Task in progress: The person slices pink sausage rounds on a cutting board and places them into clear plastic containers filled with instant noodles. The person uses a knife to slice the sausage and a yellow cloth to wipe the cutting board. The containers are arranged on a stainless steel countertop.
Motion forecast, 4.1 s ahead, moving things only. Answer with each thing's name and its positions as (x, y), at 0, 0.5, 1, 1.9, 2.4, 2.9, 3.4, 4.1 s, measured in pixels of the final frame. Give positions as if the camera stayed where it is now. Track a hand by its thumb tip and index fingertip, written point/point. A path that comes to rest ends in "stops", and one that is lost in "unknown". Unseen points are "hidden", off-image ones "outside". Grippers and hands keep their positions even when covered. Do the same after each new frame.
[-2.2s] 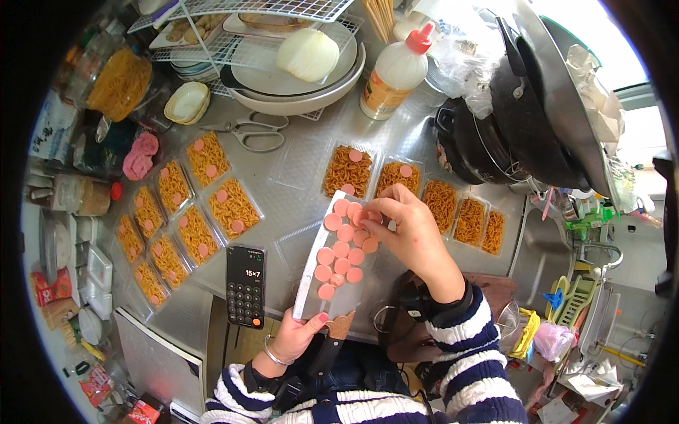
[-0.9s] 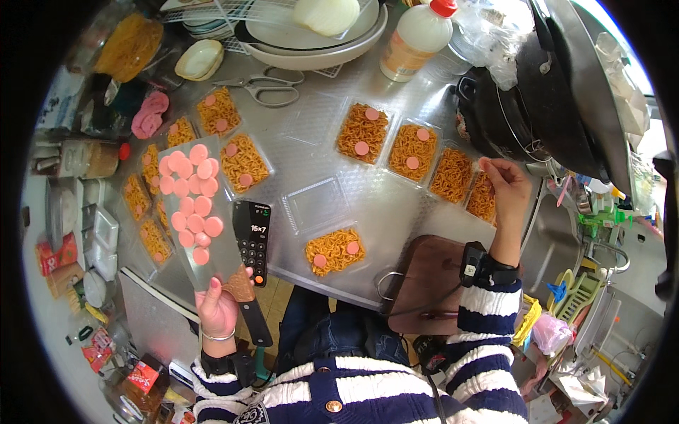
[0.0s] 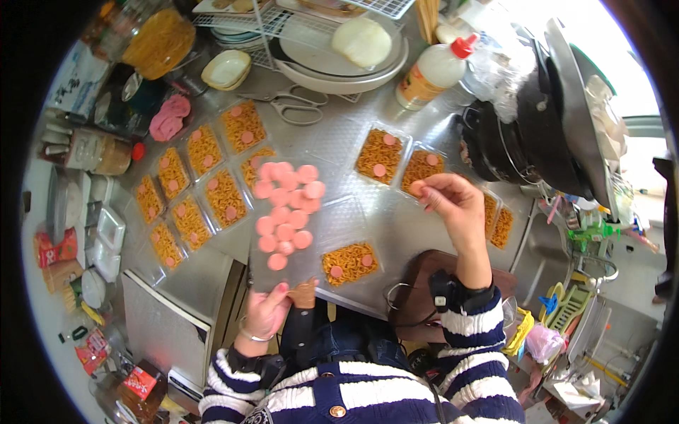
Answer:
steel cleaver with dark handle: (286, 242) (315, 230) (321, 234) (293, 234) (288, 237) (295, 238) (339, 230) (299, 234)
pile of pink sausage slices: (286, 208) (316, 193) (323, 199) (291, 204) (286, 208) (295, 208) (343, 199) (300, 206)
pink sausage slice: (417, 189) (397, 214) (346, 241) (425, 170) (384, 156) (381, 157) (383, 185) (382, 157)
left hand: (284, 286)/(285, 257) (304, 267)/(306, 242) (311, 273)/(311, 246) (291, 276)/(292, 252) (287, 282)/(288, 258) (293, 285)/(291, 257) (327, 278)/(329, 255) (299, 281)/(295, 257)
right hand: (423, 190)/(422, 185) (407, 218)/(405, 212) (358, 241)/(358, 235) (430, 171)/(430, 169) (389, 155)/(390, 153) (388, 153)/(389, 150) (389, 201)/(387, 184) (388, 161)/(387, 153)

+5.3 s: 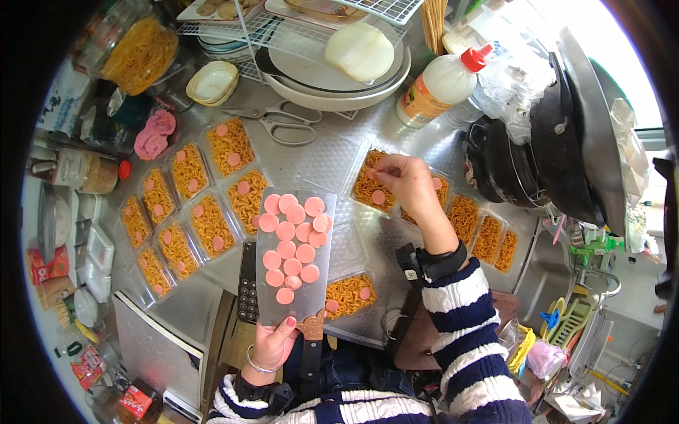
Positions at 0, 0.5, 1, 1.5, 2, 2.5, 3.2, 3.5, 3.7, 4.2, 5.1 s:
steel cleaver with dark handle: (294, 271) (291, 271) (291, 269) (293, 265) (304, 267) (301, 270) (297, 274) (292, 272) (290, 272) (307, 272) (317, 270)
pile of pink sausage slices: (293, 240) (291, 239) (291, 238) (293, 231) (306, 232) (302, 235) (298, 239) (292, 237) (289, 237) (310, 237) (322, 236)
right hand: (376, 176)/(377, 171) (372, 175)/(372, 169) (370, 173)/(375, 169) (420, 171)/(426, 167) (393, 163)/(391, 153) (395, 167)/(392, 158) (381, 198)/(381, 192) (418, 203)/(418, 193) (441, 206)/(442, 196) (389, 232)/(391, 215) (432, 182)/(433, 178)

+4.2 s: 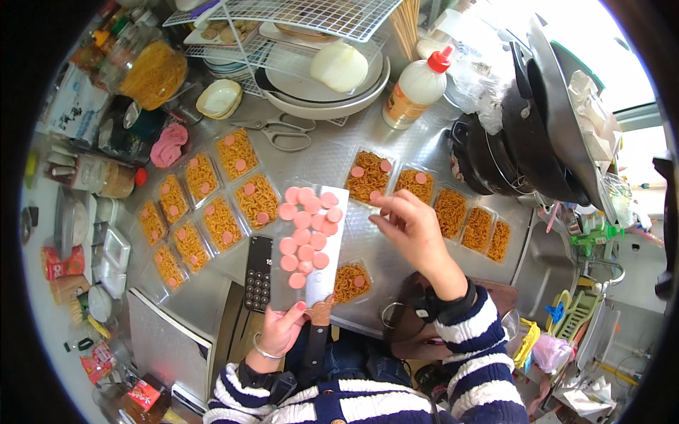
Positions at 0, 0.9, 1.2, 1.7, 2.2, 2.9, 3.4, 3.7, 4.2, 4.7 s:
steel cleaver with dark handle: (306, 261) (314, 259) (312, 257) (310, 258) (311, 261) (316, 261) (340, 260) (347, 256) (333, 253) (317, 252)
pile of pink sausage slices: (308, 230) (318, 228) (315, 227) (313, 228) (315, 231) (319, 230) (347, 229) (356, 224) (335, 222) (321, 221)
pink sausage slice: hidden hidden hidden hidden hidden hidden (358, 263) (365, 258) (398, 227) (402, 190)
left hand: (302, 305)/(303, 279) (308, 301)/(309, 279) (306, 301)/(307, 279) (302, 300)/(304, 276) (305, 304)/(306, 279) (309, 304)/(311, 280) (329, 305)/(334, 287) (337, 303)/(341, 286) (326, 297)/(328, 277) (312, 296)/(313, 274)
right hand: (374, 221)/(375, 205) (420, 179)/(420, 175) (425, 183)/(425, 179) (411, 209)/(412, 202) (411, 211)/(411, 204) (418, 216)/(420, 211) (373, 245)/(372, 227) (369, 265)/(375, 254) (398, 231)/(402, 227) (405, 187)/(407, 184)

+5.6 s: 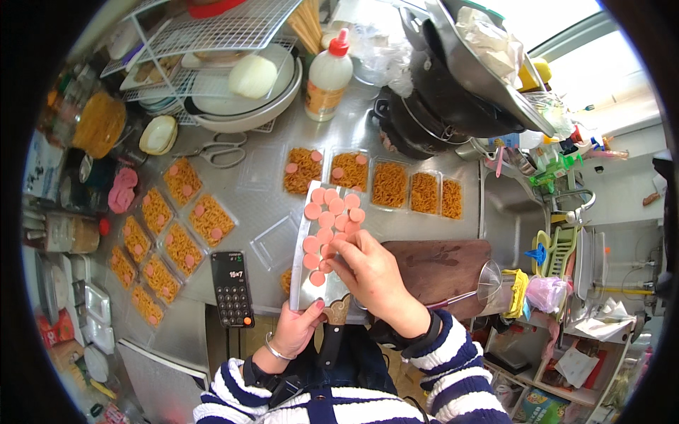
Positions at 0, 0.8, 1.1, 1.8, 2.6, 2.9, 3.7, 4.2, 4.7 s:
steel cleaver with dark handle: (326, 258) (330, 254) (301, 262) (330, 245) (314, 242) (322, 240) (322, 239) (320, 241) (338, 245)
pile of pink sausage slices: (329, 225) (326, 228) (295, 233) (327, 213) (311, 208) (319, 206) (317, 207) (315, 210) (337, 212)
pink sausage slice: (335, 246) (393, 205) (400, 176) (401, 170) stops
pink sausage slice: hidden hidden hidden (326, 266) (313, 257) (321, 256) (405, 201) (398, 201) (398, 201)
pink sausage slice: hidden hidden hidden hidden (324, 225) (332, 222) (331, 221) (330, 224) (352, 224)
pink sausage slice: hidden hidden hidden hidden (299, 236) (305, 233) (304, 232) (303, 234) (322, 236)
pink sausage slice: hidden hidden hidden hidden (303, 250) (309, 247) (309, 246) (307, 249) (325, 252)
left hand: (320, 303)/(319, 284) (330, 294)/(326, 279) (311, 300)/(301, 275) (333, 289)/(324, 264) (321, 284)/(320, 267) (326, 282)/(325, 266) (330, 282)/(325, 264) (326, 287)/(322, 268) (343, 292)/(344, 281)
right hand: (331, 263)/(334, 245) (397, 209)/(397, 203) (404, 174)/(404, 173) (355, 234)/(352, 221) (321, 269)/(315, 252) (327, 273)/(324, 252) (408, 201)/(407, 195) (402, 210)/(398, 201) (358, 233)/(356, 218)

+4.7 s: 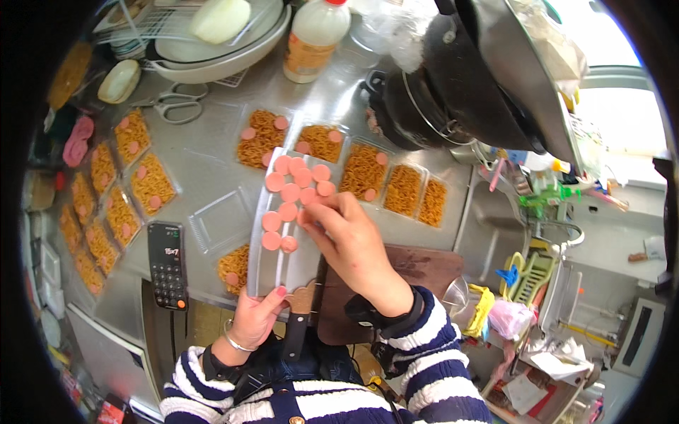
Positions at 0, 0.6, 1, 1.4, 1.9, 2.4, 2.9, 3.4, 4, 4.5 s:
steel cleaver with dark handle: (289, 235) (281, 239) (279, 238) (277, 239) (288, 237) (275, 232) (288, 233) (302, 253) (328, 258) (343, 257)
pile of pink sausage slices: (294, 195) (283, 196) (282, 196) (281, 197) (293, 197) (280, 190) (292, 193) (317, 201) (353, 211) (351, 217)
pink sausage slice: (304, 218) (295, 220) (299, 220) (298, 219) (310, 214) (352, 171) stops
pink sausage slice: (272, 222) (263, 225) (264, 225) (263, 225) (272, 224) (259, 216) (270, 220) (292, 242) (336, 245) (357, 242)
pink sausage slice: (272, 241) (262, 244) (262, 244) (261, 243) (271, 242) (258, 235) (270, 239) (283, 257) (315, 262) (331, 260)
left hand: (286, 292)/(289, 278) (273, 291)/(271, 276) (274, 291)/(270, 271) (273, 292)/(270, 268) (279, 289)/(279, 269) (270, 286)/(268, 262) (277, 288)/(277, 268) (288, 303)/(289, 286) (313, 305)/(318, 295) (325, 303)/(330, 293)
right hand: (312, 228)/(312, 210) (304, 236)/(302, 216) (301, 238)/(303, 223) (302, 236)/(304, 221) (316, 226)/(317, 212) (357, 176)/(355, 171) (310, 231)/(305, 216) (299, 257)/(296, 245) (330, 263)/(332, 245) (362, 246)/(354, 229)

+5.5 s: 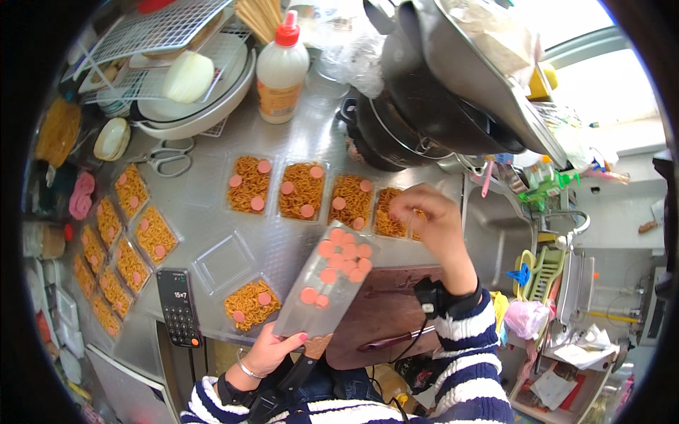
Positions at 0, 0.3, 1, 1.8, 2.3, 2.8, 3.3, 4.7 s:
steel cleaver with dark handle: (325, 290) (295, 288) (291, 284) (288, 273) (283, 269) (269, 270) (282, 273) (310, 287)
pile of pink sausage slices: (339, 260) (305, 253) (303, 247) (297, 225) (296, 226) (271, 225) (288, 228) (326, 257)
pink sausage slice: (394, 214) (410, 200) stops
pink sausage slice: (309, 296) (279, 293) (277, 291) (264, 286) (359, 253) (412, 233) (400, 230) (412, 230)
pink sausage slice: hidden hidden hidden hidden hidden hidden (265, 225) (336, 226)
left hand: (303, 336)/(309, 324) (279, 334)/(281, 316) (279, 335)/(280, 315) (286, 319)/(287, 305) (289, 317)/(294, 312) (271, 318)/(266, 300) (280, 320)/(276, 306) (295, 332)/(294, 312)
right hand: (398, 216)/(396, 209) (413, 200)/(410, 195) (403, 199)/(405, 198) (279, 295)/(279, 281) (286, 283)/(273, 270) (410, 230)/(412, 226) (403, 237)/(400, 228) (342, 229)/(339, 224)

